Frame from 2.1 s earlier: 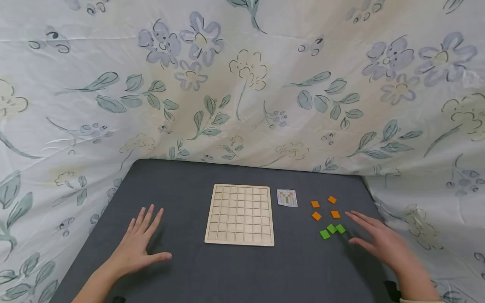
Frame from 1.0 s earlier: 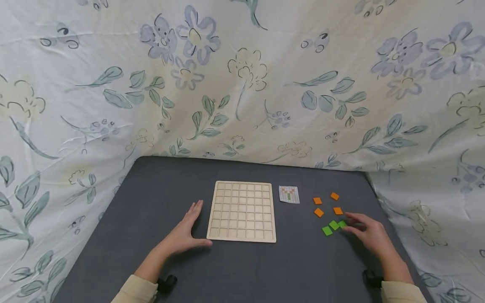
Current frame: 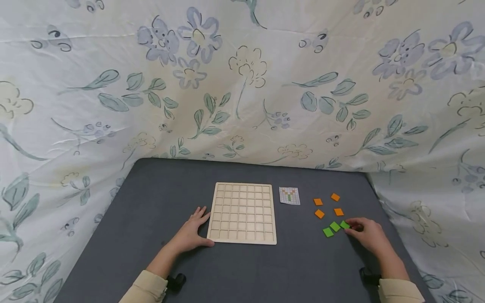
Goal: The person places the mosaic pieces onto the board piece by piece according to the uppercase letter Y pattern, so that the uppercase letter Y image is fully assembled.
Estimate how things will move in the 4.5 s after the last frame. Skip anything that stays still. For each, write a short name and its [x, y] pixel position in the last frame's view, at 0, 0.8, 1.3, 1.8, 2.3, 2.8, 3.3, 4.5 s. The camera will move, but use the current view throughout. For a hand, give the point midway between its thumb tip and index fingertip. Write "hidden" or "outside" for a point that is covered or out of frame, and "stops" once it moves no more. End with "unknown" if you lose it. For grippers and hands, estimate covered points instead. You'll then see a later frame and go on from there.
green square mosaic tile: [345, 225] [339, 218] [334, 215] [325, 215] [317, 213] [308, 213] [300, 214] [275, 213]
right hand: [348, 228] [343, 221] [337, 219] [328, 217] [320, 216] [311, 216] [303, 216] [277, 215]

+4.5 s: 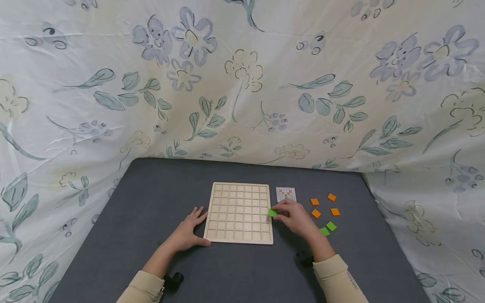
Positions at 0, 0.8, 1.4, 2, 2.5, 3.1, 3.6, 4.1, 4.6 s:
green square mosaic tile: [272, 213] [256, 217] [247, 221] [240, 229] stops
right hand: [274, 215] [258, 219] [248, 223] [240, 231] [239, 230] [249, 222] [266, 219] [282, 216] [297, 216]

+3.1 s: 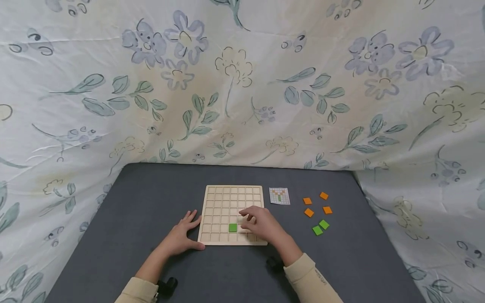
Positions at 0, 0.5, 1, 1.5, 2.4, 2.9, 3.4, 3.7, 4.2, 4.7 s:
green square mosaic tile: [324, 224] [324, 224] [324, 224] [324, 224] [324, 224] [324, 224] [322, 225] [323, 223] [313, 214] [301, 212]
right hand: [242, 221] [258, 217] [273, 215] [288, 214] [320, 216] [330, 222] [325, 227] [326, 225] [316, 217] [304, 214]

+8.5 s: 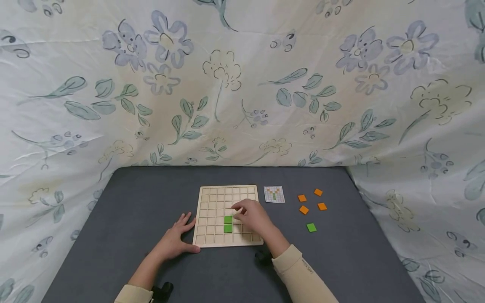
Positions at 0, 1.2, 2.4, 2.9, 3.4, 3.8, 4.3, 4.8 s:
green square mosaic tile: [311, 227] hidden [311, 227] [305, 222] [288, 214] [277, 210] [263, 210] [255, 209]
right hand: [234, 213] [278, 209] [313, 228] [307, 225] [290, 215] [278, 213] [263, 212] [257, 211]

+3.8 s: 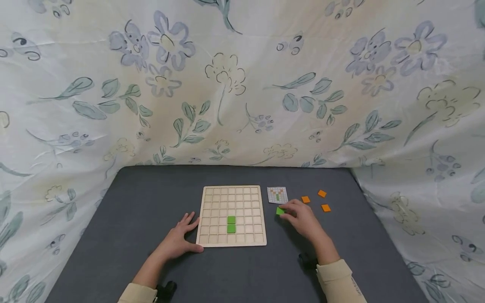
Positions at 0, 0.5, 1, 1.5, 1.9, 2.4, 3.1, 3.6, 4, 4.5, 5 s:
green square mosaic tile: [280, 211] [267, 211] [259, 210] [249, 209] [241, 210] [233, 212] [231, 212] [228, 217] stops
right hand: [282, 213] [267, 213] [260, 212] [249, 211] [241, 212] [233, 213] [230, 212] [231, 214] [243, 210] [260, 211] [287, 209]

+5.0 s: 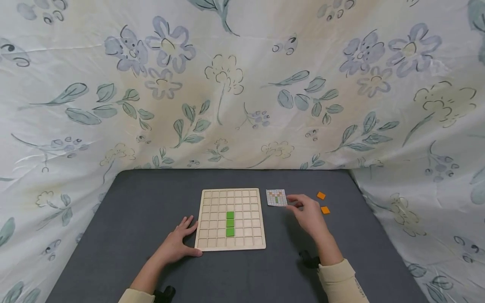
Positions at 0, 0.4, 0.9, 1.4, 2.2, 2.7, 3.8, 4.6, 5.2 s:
orange square mosaic tile: [325, 210] [325, 210] [325, 210] [318, 209] [273, 203] [249, 200] [215, 202] stops
right hand: [289, 203] [309, 205] [328, 210] [320, 210] [275, 205] [249, 203] [216, 201] [214, 203] [220, 197]

